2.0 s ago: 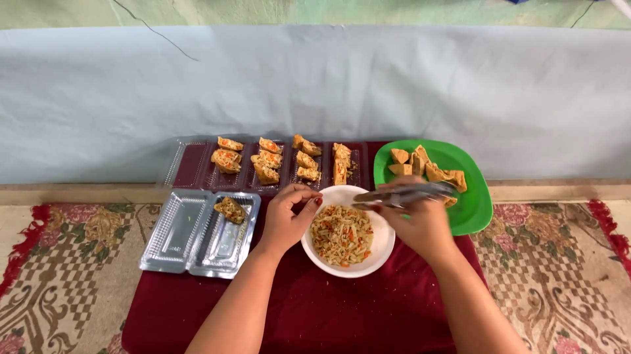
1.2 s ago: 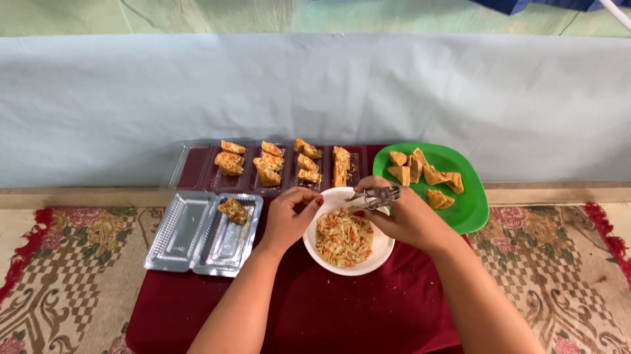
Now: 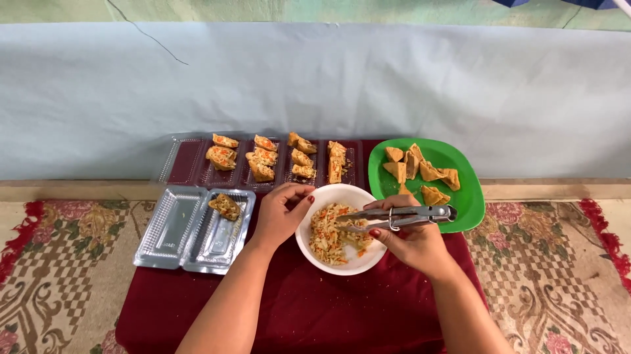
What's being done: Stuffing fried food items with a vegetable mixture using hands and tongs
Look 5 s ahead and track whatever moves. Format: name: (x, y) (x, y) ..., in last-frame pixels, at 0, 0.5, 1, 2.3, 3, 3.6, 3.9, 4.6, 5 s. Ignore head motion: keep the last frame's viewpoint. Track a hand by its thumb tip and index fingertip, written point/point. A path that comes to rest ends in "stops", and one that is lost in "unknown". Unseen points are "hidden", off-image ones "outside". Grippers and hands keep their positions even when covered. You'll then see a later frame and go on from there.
metal tongs: (396, 217) (408, 207) (416, 207) (480, 193) (454, 183) (434, 179) (449, 183) (385, 250) (419, 232)
slit fried tofu triangle: (411, 165) (411, 165) (411, 165) (411, 165) (411, 165) (413, 162) (416, 159) (308, 210) (312, 205)
left hand: (312, 199)/(314, 190) (292, 192)/(294, 198) (219, 222)/(231, 200) (303, 214)/(307, 198) (305, 182)/(307, 186) (304, 191)/(310, 201) (300, 188)/(308, 195) (291, 205)/(311, 185) (301, 220)/(307, 193)
right hand: (369, 232)/(379, 210) (388, 219)/(396, 201) (401, 211)/(408, 197) (464, 183)/(480, 187) (434, 170)/(452, 173) (415, 173)/(436, 174) (426, 172)/(444, 175) (354, 247)/(376, 245) (388, 240)/(414, 222)

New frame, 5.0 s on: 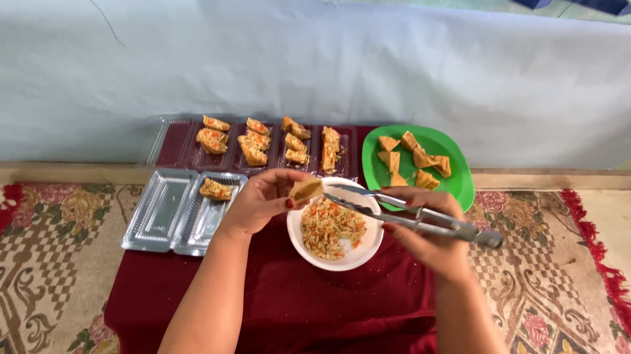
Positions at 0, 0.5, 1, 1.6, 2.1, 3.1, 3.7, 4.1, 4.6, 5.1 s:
metal tongs: (414, 216) (377, 237) (374, 236) (380, 241) (386, 226) (381, 239) (376, 193) (400, 182) (392, 192) (381, 194)
slit fried tofu triangle: (307, 190) (310, 189) (311, 188) (312, 189) (312, 189) (311, 189) (310, 187) (321, 221) (315, 204) (314, 203)
left hand: (296, 204)/(301, 178) (308, 205)/(308, 176) (307, 204)/(310, 174) (307, 207)/(308, 177) (309, 207)/(309, 177) (302, 206)/(305, 183) (305, 206)/(304, 180) (312, 244)/(317, 216) (312, 226)/(309, 198) (310, 223)/(307, 198)
right hand: (384, 224)/(409, 207) (350, 246)/(357, 229) (349, 244)/(355, 229) (354, 246)/(361, 233) (357, 239)/(368, 220) (354, 252)/(355, 225) (351, 209)/(357, 189) (379, 195)/(391, 174) (374, 206)/(383, 183) (363, 209)/(372, 188)

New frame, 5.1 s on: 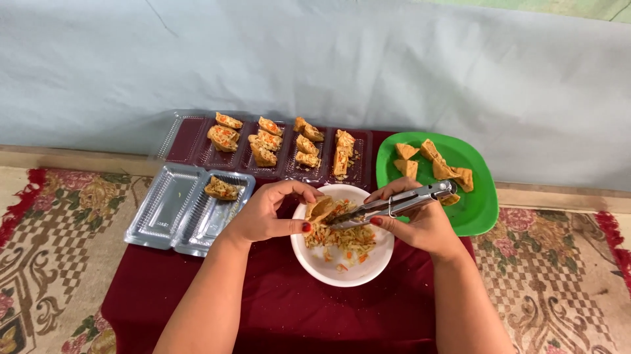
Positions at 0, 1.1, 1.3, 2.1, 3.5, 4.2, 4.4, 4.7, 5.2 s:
metal tongs: (392, 206) (409, 187) (412, 187) (410, 198) (418, 209) (413, 206) (411, 206) (405, 207) (395, 207)
slit fried tofu triangle: (319, 209) (318, 238) (318, 238) (318, 238) (318, 238) (320, 244) (320, 242) (307, 205) (301, 181)
left hand: (313, 231)/(312, 204) (326, 212)/(324, 210) (322, 205)/(321, 206) (321, 204)/(317, 206) (313, 222)/(314, 219) (317, 233)/(319, 227) (314, 231)/(319, 227) (303, 199)/(307, 193) (307, 202)/(298, 161)
right hand: (371, 221)/(383, 199) (404, 186)/(416, 176) (407, 185)/(420, 173) (388, 202)/(412, 184) (387, 218)/(413, 199) (385, 219)/(404, 197) (386, 220)/(404, 197) (377, 221)/(394, 196) (370, 218)/(384, 197)

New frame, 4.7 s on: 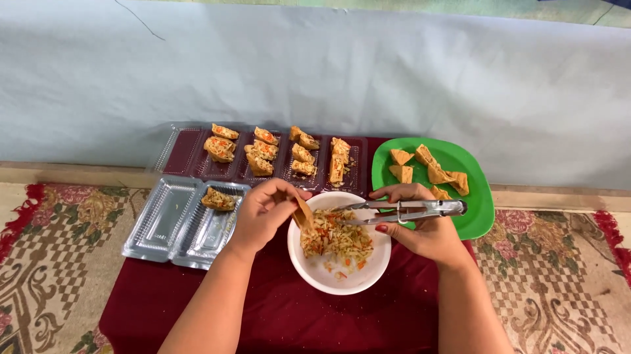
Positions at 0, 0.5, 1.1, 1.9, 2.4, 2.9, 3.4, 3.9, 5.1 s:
metal tongs: (400, 211) (391, 212) (420, 209) (409, 211) (385, 215) (427, 204) (420, 204) (433, 199) (437, 205)
slit fried tofu triangle: (303, 212) (297, 189) (316, 208) (310, 204) (312, 204) (316, 210) (317, 212) (313, 205) (315, 205)
left hand: (299, 207)/(303, 200) (303, 210)/(293, 169) (319, 224)/(314, 188) (316, 224)/(311, 184) (316, 223)/(313, 187) (317, 227)/(316, 193) (320, 232)/(318, 194) (318, 227)/(312, 188) (321, 224)/(315, 189)
right hand: (374, 226)/(389, 202) (366, 224)/(380, 202) (400, 212)/(427, 197) (385, 223)/(401, 200) (360, 230)/(371, 210) (404, 208)/(431, 191) (394, 210)/(425, 192) (416, 199)/(444, 186) (415, 213)/(441, 193)

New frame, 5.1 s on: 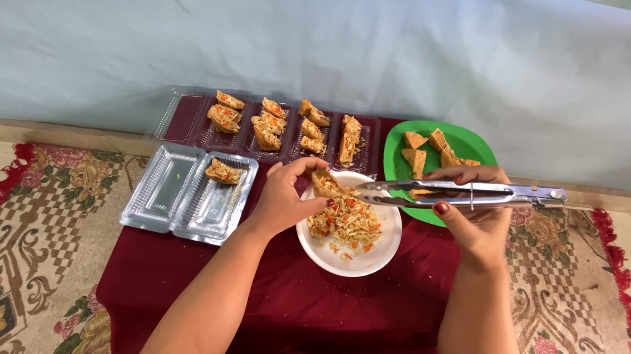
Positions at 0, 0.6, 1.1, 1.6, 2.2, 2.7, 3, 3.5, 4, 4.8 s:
metal tongs: (459, 194) (416, 199) (405, 197) (404, 215) (410, 207) (405, 216) (380, 225) (399, 202) (398, 206) (417, 240)
slit fried tofu triangle: (327, 185) (326, 179) (324, 176) stops
left hand: (331, 206)/(328, 168) (330, 197)/(325, 162) (329, 196)/(322, 159) (327, 194)/(320, 160) (327, 193)/(319, 159) (326, 193)/(318, 158) (327, 191)/(318, 157) (324, 192)/(318, 158) (327, 188)/(317, 156) (322, 189)/(319, 156)
right hand: (436, 200)/(464, 181) (385, 212)/(402, 187) (370, 215)/(383, 191) (381, 237)/(384, 214) (384, 221)/(391, 202) (384, 235)/(389, 213) (357, 240)/(364, 223) (377, 213)/(389, 202) (374, 212)/(399, 207) (395, 253)/(408, 230)

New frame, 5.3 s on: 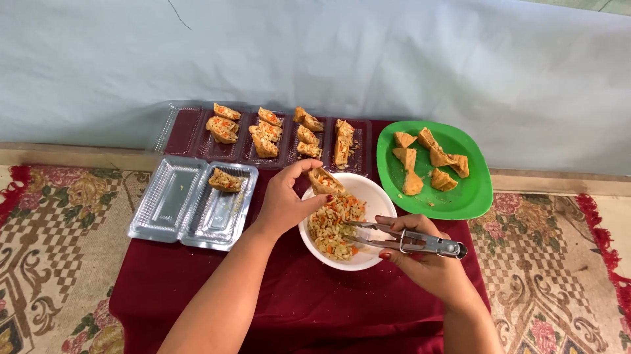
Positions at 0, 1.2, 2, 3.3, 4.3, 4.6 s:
metal tongs: (404, 240) (414, 205) (415, 212) (419, 202) (414, 212) (427, 208)
left hand: (326, 196)/(321, 165) (333, 209)/(326, 173) stops
right hand: (384, 254)/(393, 233) (387, 209)/(413, 193) (387, 218)/(416, 202) (391, 204)/(415, 191) (383, 214)/(407, 199) (399, 208)/(425, 193)

